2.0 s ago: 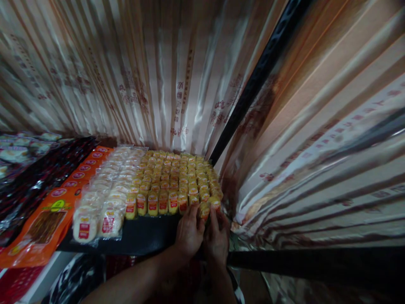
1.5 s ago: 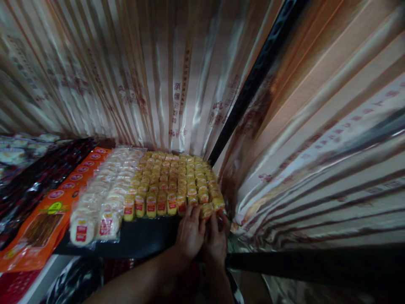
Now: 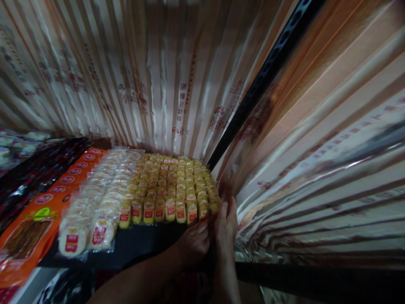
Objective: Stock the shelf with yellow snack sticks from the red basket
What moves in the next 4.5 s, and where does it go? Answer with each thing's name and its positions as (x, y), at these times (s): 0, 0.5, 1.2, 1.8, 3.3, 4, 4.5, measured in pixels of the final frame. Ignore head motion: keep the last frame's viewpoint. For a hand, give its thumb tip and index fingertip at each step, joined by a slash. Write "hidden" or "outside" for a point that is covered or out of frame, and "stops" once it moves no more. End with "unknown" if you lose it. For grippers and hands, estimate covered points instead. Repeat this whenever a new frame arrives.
left hand: (212, 242)/(219, 230) (213, 243)/(218, 231) (210, 238)/(215, 226) (211, 240)/(217, 225) (211, 239)/(217, 227) (214, 242)/(218, 230) (202, 248)/(204, 234)
right hand: (226, 204)/(231, 197) (212, 194)/(214, 188) (215, 191)/(211, 186) (216, 181)/(216, 178) (230, 195)/(228, 190) (216, 219)/(213, 209) (216, 217)/(213, 208)

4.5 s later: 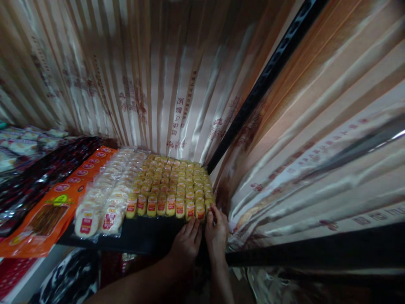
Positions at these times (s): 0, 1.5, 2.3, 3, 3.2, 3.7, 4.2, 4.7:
left hand: (199, 239)/(201, 228) (189, 236)/(192, 225) (188, 225)/(193, 211) (183, 226)/(186, 212) (183, 224)/(187, 209) (186, 226)/(189, 213) (185, 229)/(191, 219) (160, 289)/(171, 280)
right hand: (212, 212)/(211, 205) (207, 222)/(204, 214) (195, 226)/(190, 214) (195, 226)/(191, 213) (194, 226)/(190, 213) (193, 226)/(189, 214) (193, 227)/(189, 215) (188, 226)/(187, 216)

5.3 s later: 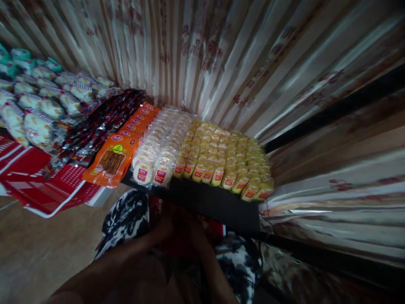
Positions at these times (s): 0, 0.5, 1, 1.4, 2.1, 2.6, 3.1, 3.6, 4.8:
yellow snack packet with red label: hidden hidden hidden hidden (190, 203) (209, 202) (221, 196) (232, 191) (247, 195)

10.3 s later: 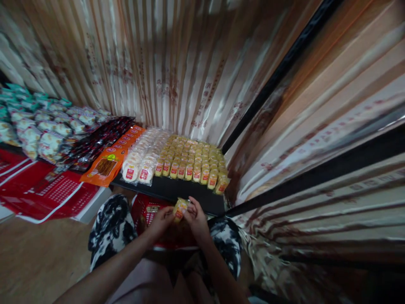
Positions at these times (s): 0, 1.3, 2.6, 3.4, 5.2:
yellow snack packet with red label: (180, 209) (214, 189) stops
left hand: (178, 213)/(179, 211) (208, 191)/(210, 190) (208, 192)/(207, 199) (179, 254)/(179, 253) (176, 233)/(177, 226)
right hand: (184, 211)/(188, 198) (216, 199)/(220, 190) (218, 200)/(222, 187) (184, 249)/(181, 250) unknown

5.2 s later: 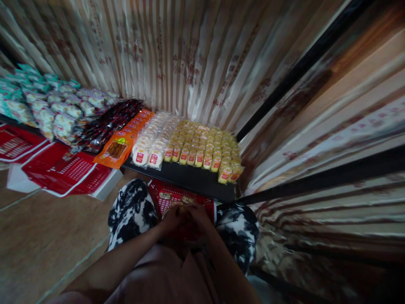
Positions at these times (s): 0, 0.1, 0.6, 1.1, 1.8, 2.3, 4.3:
yellow snack packet with red label: hidden (184, 207) (186, 205) (197, 190) (209, 170) (210, 173) (216, 175)
left hand: (185, 215)/(185, 209) (185, 214)/(185, 210) (187, 205)/(188, 203) (202, 192)/(201, 189) (216, 169)/(215, 168) (217, 171)/(214, 168) unknown

